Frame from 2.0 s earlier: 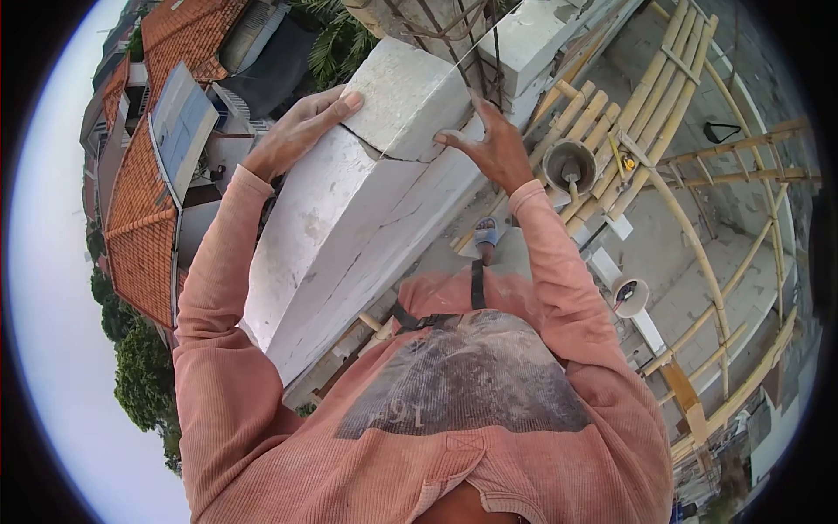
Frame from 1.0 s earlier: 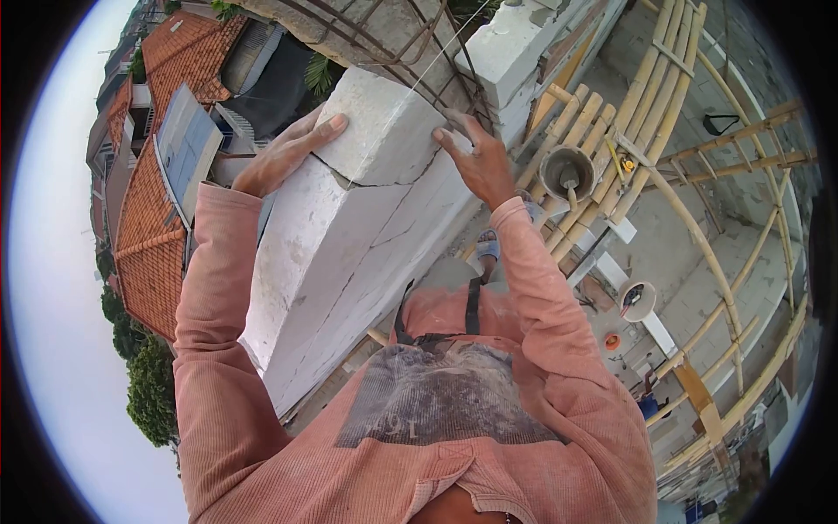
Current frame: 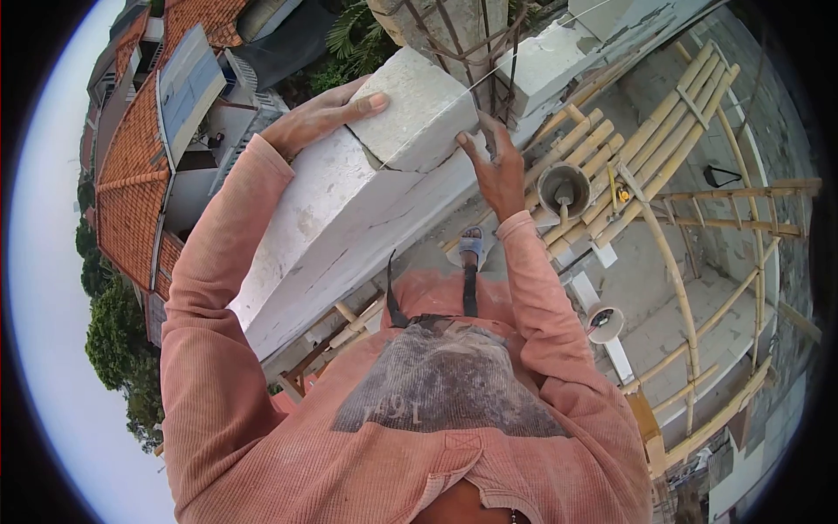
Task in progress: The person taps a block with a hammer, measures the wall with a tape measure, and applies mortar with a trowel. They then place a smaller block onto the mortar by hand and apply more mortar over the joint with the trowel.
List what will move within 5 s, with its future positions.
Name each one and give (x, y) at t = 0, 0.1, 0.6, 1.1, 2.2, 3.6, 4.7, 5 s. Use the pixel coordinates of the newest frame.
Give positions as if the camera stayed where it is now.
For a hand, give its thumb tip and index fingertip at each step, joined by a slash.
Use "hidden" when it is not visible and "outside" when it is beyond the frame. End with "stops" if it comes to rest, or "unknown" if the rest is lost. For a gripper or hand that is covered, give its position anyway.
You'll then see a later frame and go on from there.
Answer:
left hand: (387, 98)/(384, 83) (384, 94)/(382, 90) (378, 95)/(387, 100) (374, 101)/(385, 97) (378, 105)/(376, 114) (363, 99)/(362, 65) (344, 85)/(324, 106) (386, 83)/(357, 97)
right hand: (460, 138)/(480, 115) (459, 136)/(479, 114) (475, 155)/(493, 132) (447, 163)/(495, 126) (431, 160)/(484, 114) (529, 355)/(534, 357) (601, 281)/(598, 285) (612, 279)/(609, 280)

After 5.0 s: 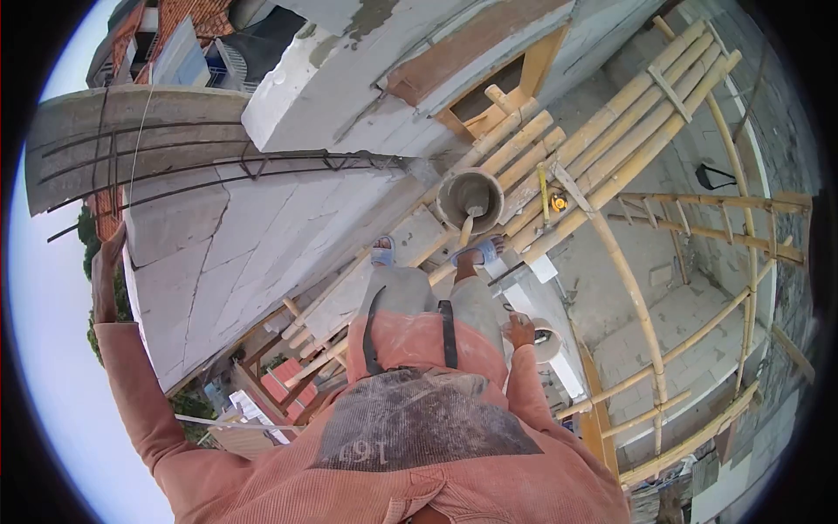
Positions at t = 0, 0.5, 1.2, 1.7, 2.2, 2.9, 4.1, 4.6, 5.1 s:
wooden-handled trowel: (470, 219) (470, 219) (470, 219) (470, 219) (470, 219) (478, 213) (498, 210) (513, 206) (476, 224)
left hand: (105, 239)/(123, 222) (117, 250)/(123, 231) (119, 263)/(122, 240) (114, 284)/(117, 248) (341, 275)/(348, 268) (453, 219)/(454, 214) (463, 221)/(459, 207) (456, 208)/(455, 184) (447, 194)/(446, 176)
right hand: (509, 313)/(509, 312) (538, 291)/(537, 291) (520, 300)/(524, 299) (510, 288)/(512, 288) (477, 280)/(488, 286) (467, 224)/(474, 225) (506, 212)/(501, 212) (506, 219)/(515, 221) (475, 244)/(481, 236)

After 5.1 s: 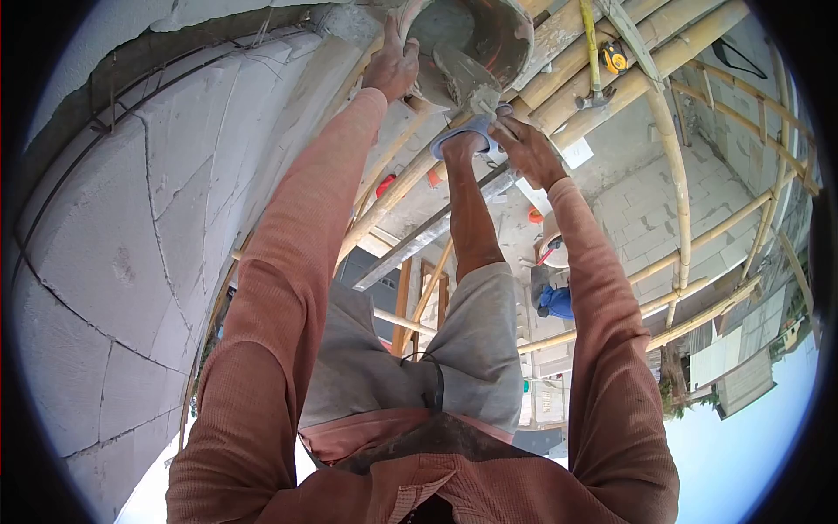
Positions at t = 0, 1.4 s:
wooden-handled trowel: (482, 98) (503, 169)
right hand: (490, 140)/(497, 121) (516, 191)/(509, 204)

